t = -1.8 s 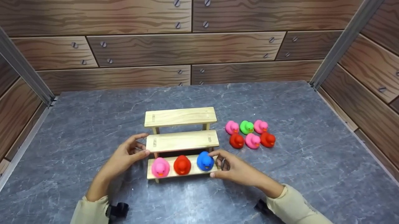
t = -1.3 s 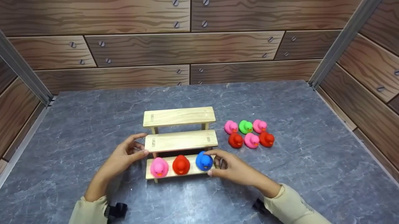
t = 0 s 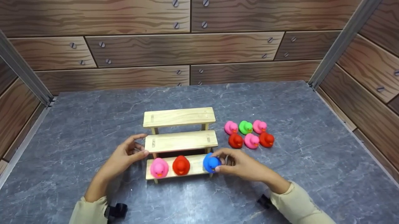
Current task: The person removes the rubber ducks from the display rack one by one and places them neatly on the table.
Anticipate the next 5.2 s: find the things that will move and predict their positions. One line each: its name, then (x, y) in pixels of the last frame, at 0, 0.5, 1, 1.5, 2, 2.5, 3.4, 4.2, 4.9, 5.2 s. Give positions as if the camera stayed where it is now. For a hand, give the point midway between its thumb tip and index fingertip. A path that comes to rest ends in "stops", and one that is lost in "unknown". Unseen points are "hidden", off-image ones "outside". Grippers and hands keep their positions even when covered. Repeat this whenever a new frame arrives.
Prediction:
blue rubber duck: (211, 164) (228, 153) (238, 154) (241, 158) stops
right hand: (218, 166) (236, 157) (244, 157) (248, 162) (249, 161) (249, 160) (251, 154) (238, 152) (217, 163) (213, 165)

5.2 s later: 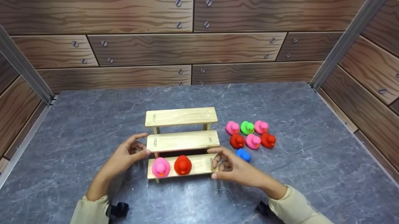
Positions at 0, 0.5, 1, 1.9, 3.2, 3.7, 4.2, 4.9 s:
red rubber duck: (183, 166) (183, 166) (183, 166) (182, 165) (184, 171) (196, 171) (214, 163) (238, 156)
right hand: (215, 165) (210, 169) (199, 167) (186, 168) (190, 176) (203, 175) (220, 167) (243, 161)

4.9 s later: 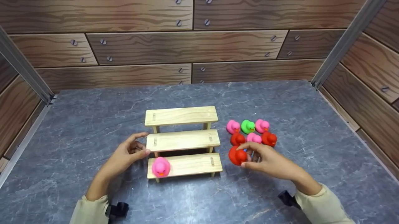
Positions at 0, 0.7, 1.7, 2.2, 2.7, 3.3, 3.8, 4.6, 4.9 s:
red rubber duck: (238, 156) (256, 151) (264, 153) (264, 156) stops
right hand: (243, 161) (261, 157) (270, 157) (269, 160) (268, 160) (267, 160) (270, 156) (271, 150) (266, 151)

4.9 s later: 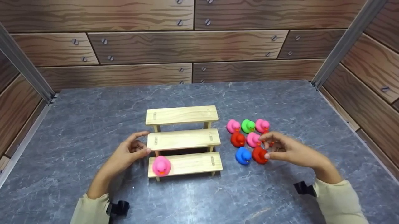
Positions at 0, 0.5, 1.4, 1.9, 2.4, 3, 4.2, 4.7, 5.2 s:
pink rubber duck: (161, 166) (161, 166) (161, 166) (161, 166) (161, 166) (162, 165) (161, 166) (164, 167) (185, 164)
right hand: (266, 150) (251, 150) (225, 153) (199, 158) (180, 165) (170, 168) (169, 170) (171, 171) (193, 168)

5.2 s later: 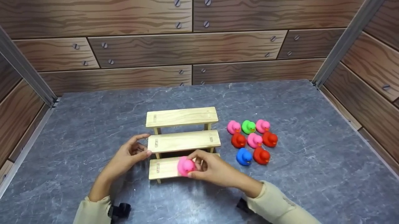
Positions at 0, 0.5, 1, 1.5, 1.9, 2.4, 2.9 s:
pink rubber duck: (186, 166) (209, 162) (237, 152) (262, 145) (271, 145) (278, 147) (278, 152)
right hand: (193, 170) (216, 165) (243, 157) (267, 150) (276, 149) (283, 151) (283, 155)

